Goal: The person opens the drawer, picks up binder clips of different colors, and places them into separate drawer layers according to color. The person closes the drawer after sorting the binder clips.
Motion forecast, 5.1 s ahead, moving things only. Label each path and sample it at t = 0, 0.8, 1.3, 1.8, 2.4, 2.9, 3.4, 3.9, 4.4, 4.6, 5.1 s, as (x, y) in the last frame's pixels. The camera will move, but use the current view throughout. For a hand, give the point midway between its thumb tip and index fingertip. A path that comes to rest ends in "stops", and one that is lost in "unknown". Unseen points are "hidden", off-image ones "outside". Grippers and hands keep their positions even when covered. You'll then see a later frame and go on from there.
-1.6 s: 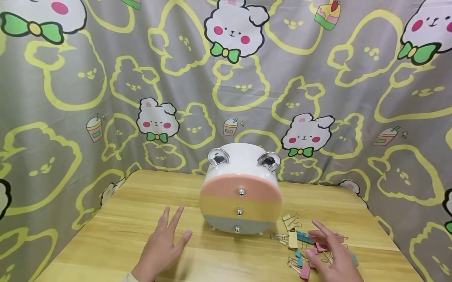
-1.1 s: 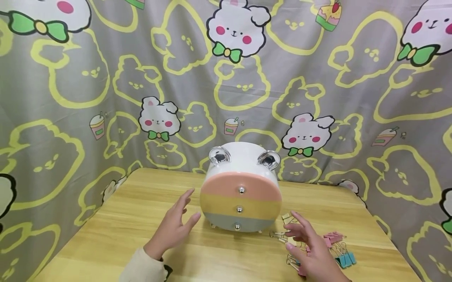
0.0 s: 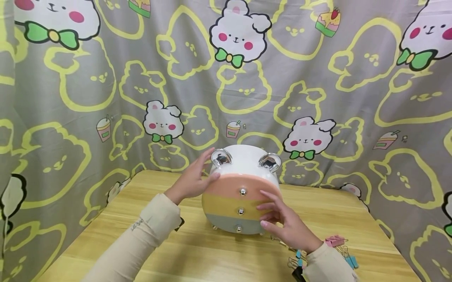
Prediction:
pink top drawer with silver knob: (242, 188) (242, 188) (242, 188) (241, 188) (242, 190) (242, 193) (243, 196) (242, 199) (242, 202) stops
left hand: (218, 161) (227, 154) (227, 157) stops
right hand: (261, 208) (245, 200) (242, 198) (239, 200) (238, 203) (239, 206) (239, 211) (239, 217) (239, 222) (239, 223) (239, 227)

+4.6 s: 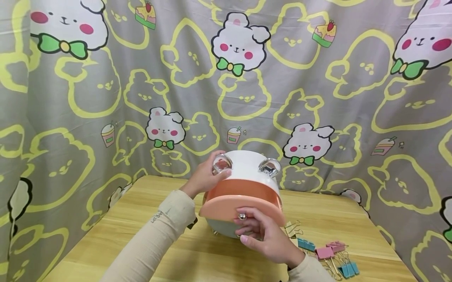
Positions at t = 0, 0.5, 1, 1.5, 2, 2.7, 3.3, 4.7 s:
right hand: (239, 225) (240, 229) (240, 231) (240, 231) (240, 233) (242, 234) (251, 238) (291, 246)

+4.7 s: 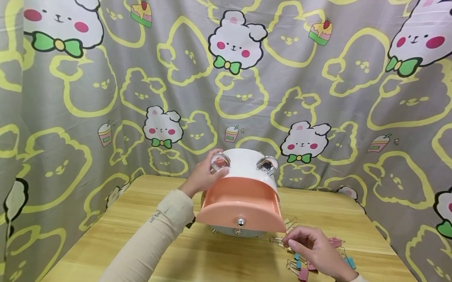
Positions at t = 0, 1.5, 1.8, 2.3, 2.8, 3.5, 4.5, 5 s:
right hand: (289, 243) (308, 252) (308, 258) (310, 266) stops

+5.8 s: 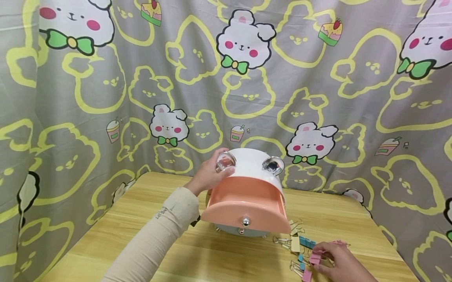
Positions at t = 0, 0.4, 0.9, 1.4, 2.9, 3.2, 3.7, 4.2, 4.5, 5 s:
pink binder clip: (315, 259) (313, 257) (311, 254) (310, 250) (305, 238) (304, 236) (304, 233) (303, 230) (302, 228) (302, 225)
right hand: (314, 263) (313, 261) (311, 258) (309, 255) (303, 241) (303, 238) (303, 235) (302, 232) (302, 230) (300, 228)

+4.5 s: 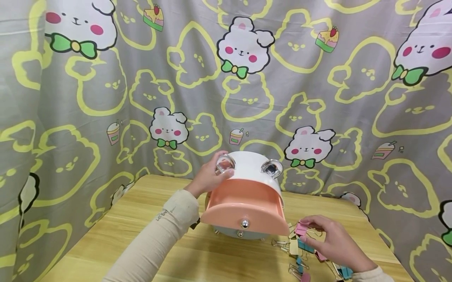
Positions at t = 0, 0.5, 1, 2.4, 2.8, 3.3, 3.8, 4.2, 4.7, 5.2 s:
pink binder clip: (301, 230) (300, 227) (298, 225) (294, 217) (293, 215) (292, 212) (289, 210) (286, 207) (283, 206) (281, 204)
right hand: (300, 232) (299, 230) (298, 228) (293, 221) (293, 219) (292, 216) (289, 213) (287, 211) (284, 209) (282, 208)

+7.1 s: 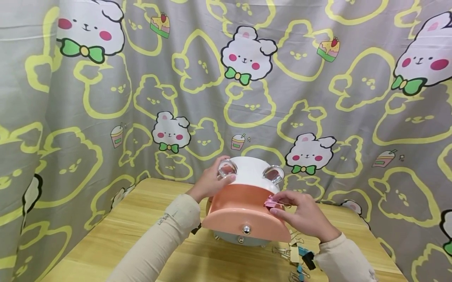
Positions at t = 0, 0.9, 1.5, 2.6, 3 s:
pink binder clip: (271, 203) (265, 203) (263, 205) (261, 207) hidden

